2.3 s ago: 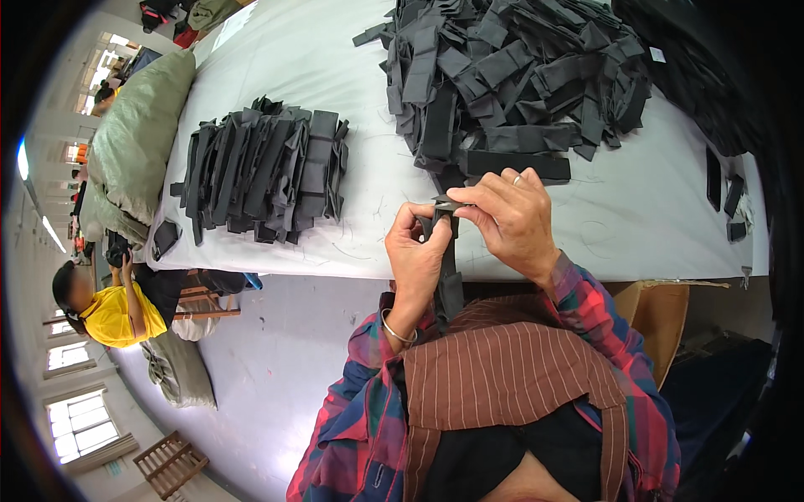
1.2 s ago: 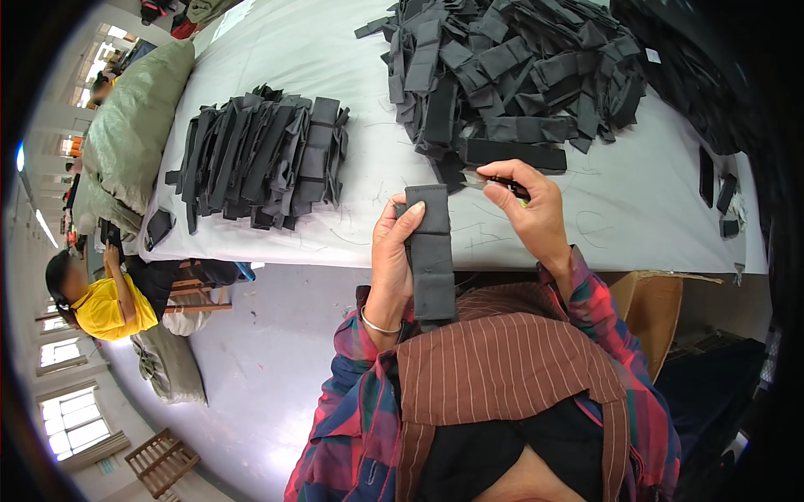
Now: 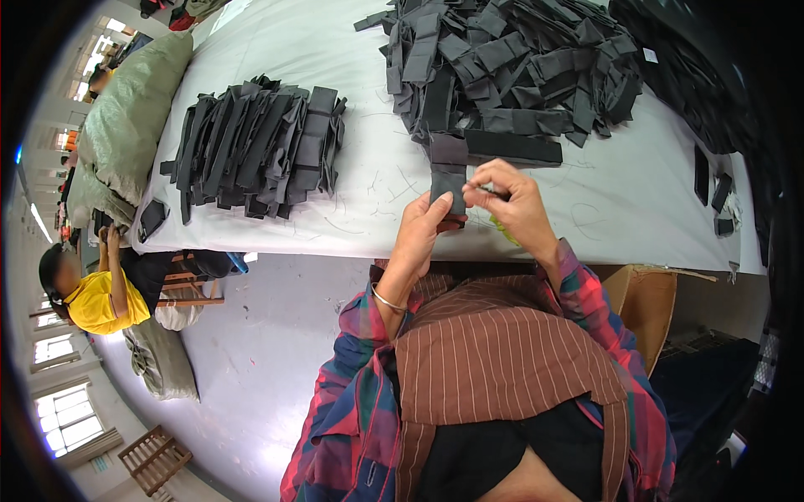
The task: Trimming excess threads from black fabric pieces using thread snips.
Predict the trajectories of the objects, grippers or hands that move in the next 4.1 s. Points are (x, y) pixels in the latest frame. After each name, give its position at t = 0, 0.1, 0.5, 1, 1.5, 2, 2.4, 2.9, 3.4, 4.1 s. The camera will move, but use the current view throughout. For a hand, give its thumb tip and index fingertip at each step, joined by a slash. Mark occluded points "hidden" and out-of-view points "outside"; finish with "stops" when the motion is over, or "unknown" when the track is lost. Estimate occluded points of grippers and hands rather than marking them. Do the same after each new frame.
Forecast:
thread snips with green cord: (487, 192) (485, 181) (477, 177) (488, 199) (494, 201) (497, 201) (510, 200) (495, 194) (496, 197) hidden
left hand: (450, 192)/(462, 196) (453, 194)/(464, 197) (445, 192)/(465, 192) (441, 190)/(458, 193) (443, 189)/(453, 196) (445, 191)/(454, 195) (446, 190)/(453, 191) (443, 189)/(451, 191) stops
right hand: (467, 201)/(468, 189) (466, 189)/(464, 171) (460, 186)/(458, 176) (484, 209)/(486, 193) (491, 208)/(491, 193) (490, 206)/(483, 189) (493, 192)/(485, 176) (494, 199)/(492, 186) (493, 201)/(495, 192) (491, 203)/(473, 187)

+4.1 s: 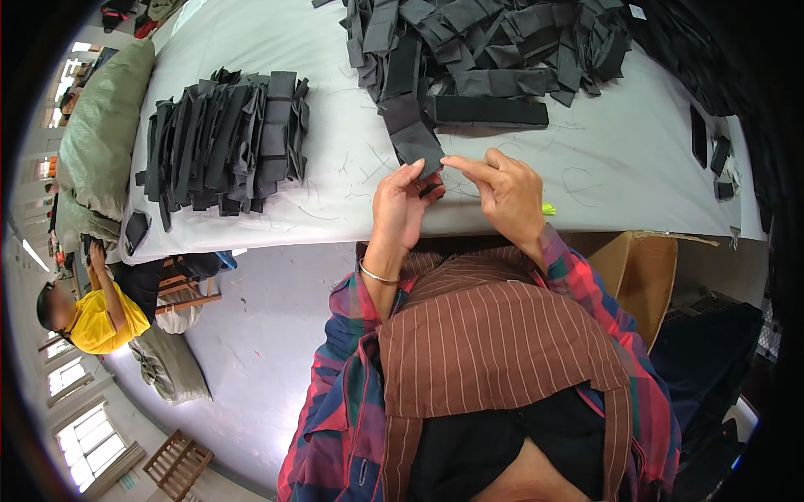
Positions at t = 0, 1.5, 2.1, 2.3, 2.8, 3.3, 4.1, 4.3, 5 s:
black fabric strip: (413, 141) (423, 145) (416, 147) (424, 150) (410, 151) (423, 165) (402, 193) (405, 196) (413, 202)
thread snips with green cord: hidden (462, 162) (463, 146) (448, 136) (454, 136) (436, 161) (459, 171) (454, 183) (449, 191)
left hand: (414, 162)/(422, 166) (432, 173)/(447, 167) (419, 154)/(433, 151) (431, 160)/(439, 157) (416, 162)/(420, 154) (415, 174)/(411, 179) (387, 191)/(398, 180) (391, 193)/(403, 183) (411, 208)/(416, 198)
right hand: (472, 174)/(450, 158) (445, 171)/(442, 161) (450, 159)/(449, 145) (432, 146)/(435, 135) (447, 144)/(449, 132) (439, 165)/(438, 158) (447, 182)/(446, 164) (451, 195)/(447, 176) (444, 199)/(448, 181)

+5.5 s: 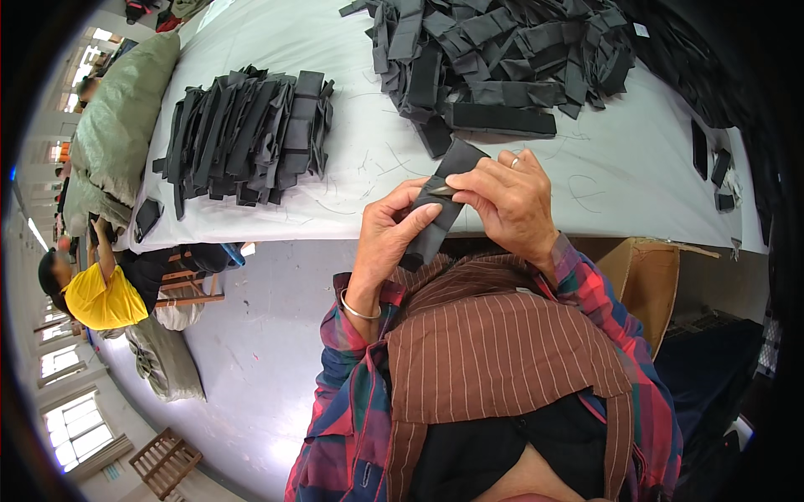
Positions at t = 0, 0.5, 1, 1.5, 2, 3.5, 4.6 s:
black fabric strip: (437, 205) (438, 198) (437, 192) (446, 187) (441, 176) (421, 155) (404, 167)
thread snips with green cord: (455, 191) (453, 185) (452, 178) (486, 153) (461, 223) (490, 193) (464, 175)
left hand: (436, 208)/(442, 199) (445, 206)/(440, 192) (439, 200)/(434, 187) (440, 204)/(434, 201) (433, 183)/(409, 164) (427, 181)/(423, 159) (384, 170)/(385, 158)
right hand: (456, 198)/(458, 182) (457, 193)/(460, 179) (459, 185)/(464, 170) (467, 165)/(474, 154) (473, 213)/(455, 206) (461, 195)/(467, 200) (460, 189)/(458, 163)

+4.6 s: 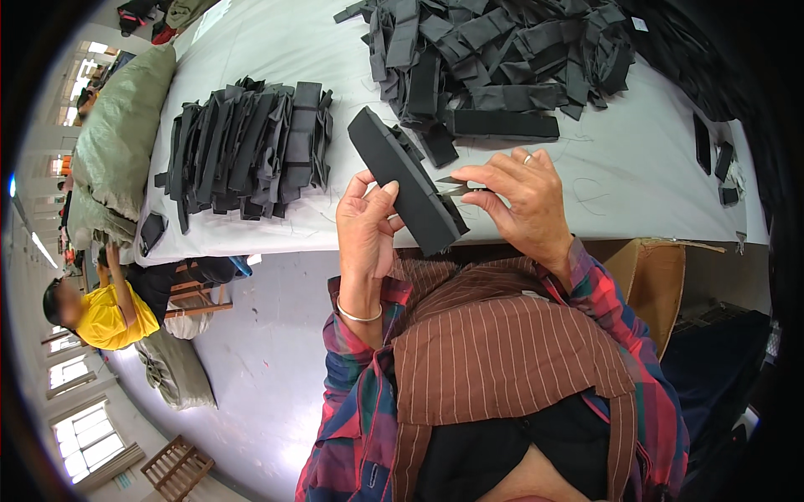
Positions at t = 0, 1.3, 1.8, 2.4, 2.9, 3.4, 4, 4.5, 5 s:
thread snips with green cord: (467, 187) (479, 195) (463, 235) (482, 191) (486, 176) (483, 180) (472, 191) (474, 195) (449, 190)
left hand: (387, 183)/(387, 171) (401, 189)/(394, 171) (380, 178)/(385, 174) (388, 190)/(378, 169) (394, 188)/(381, 167) (397, 188)/(382, 167) (401, 188)/(386, 167) (400, 188)/(387, 167) (414, 198)/(380, 177)
right hand: (464, 201)/(460, 175) (460, 205)/(467, 194) (469, 225)/(472, 221) (474, 203)/(475, 181) (478, 181)/(483, 169) (475, 184)/(483, 174) (465, 199)/(475, 189) (467, 197)/(473, 192) (447, 192)/(454, 186)

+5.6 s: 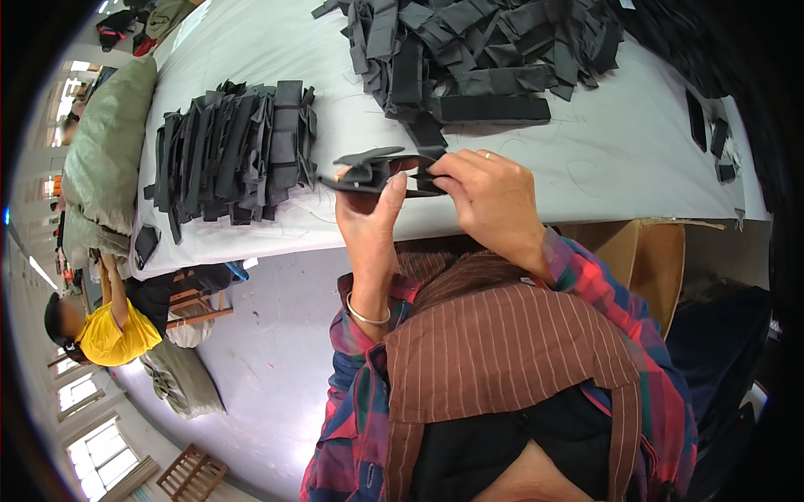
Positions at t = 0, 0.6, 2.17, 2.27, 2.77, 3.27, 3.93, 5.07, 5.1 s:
black fabric strip: (387, 173) (412, 205) (427, 254) stops
thread snips with green cord: (431, 177) (455, 168) (472, 235) (473, 236) (469, 233) (470, 230) (470, 231) (475, 221) (471, 213)
left hand: (405, 179)/(371, 159) (409, 185)/(388, 147) (436, 258)/(429, 212) (436, 258)/(430, 212) (434, 257)/(431, 211) (433, 256)/(430, 210) (433, 260)/(431, 211) (437, 262)/(437, 218) (438, 260)/(439, 219)
right hand: (443, 179)/(447, 177) (460, 174)/(455, 157) (474, 238)/(470, 231) (472, 237)/(468, 228) (468, 234)/(468, 227) (469, 231)/(469, 226) (467, 233)/(468, 225) (466, 234)/(467, 219) (465, 228)/(466, 211)

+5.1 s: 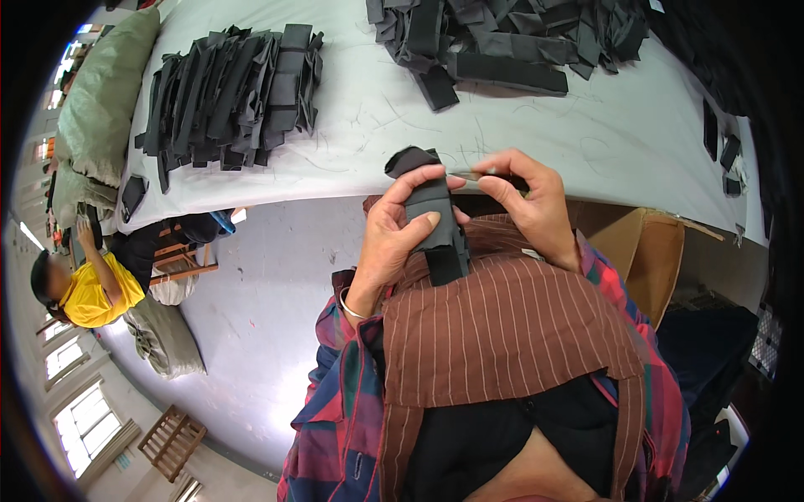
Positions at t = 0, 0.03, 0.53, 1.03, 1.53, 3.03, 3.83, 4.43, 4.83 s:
black fabric strip: (430, 212) (432, 211) (445, 149) (447, 149) (443, 160) (440, 173) (411, 145) (414, 143) (407, 143)
thread snips with green cord: (484, 178) (481, 169) (498, 93) (478, 153) (508, 124) (488, 149) (459, 180) (473, 144) (442, 195)
left hand: (438, 218)/(442, 172) (440, 217)/(444, 174) (441, 154)/(426, 127) (427, 123)/(444, 130) (430, 134)/(436, 146) (431, 147)/(433, 160) (425, 182)/(399, 175) (427, 184)/(407, 177) (397, 163)/(395, 150)
right hand: (473, 191)/(475, 176) (473, 184)/(475, 166) (465, 94)/(467, 99) (474, 147)/(465, 137) (505, 137)/(503, 111) (487, 156)/(490, 142) (458, 186)/(458, 171) (454, 157)/(453, 143) (443, 191)/(435, 183)

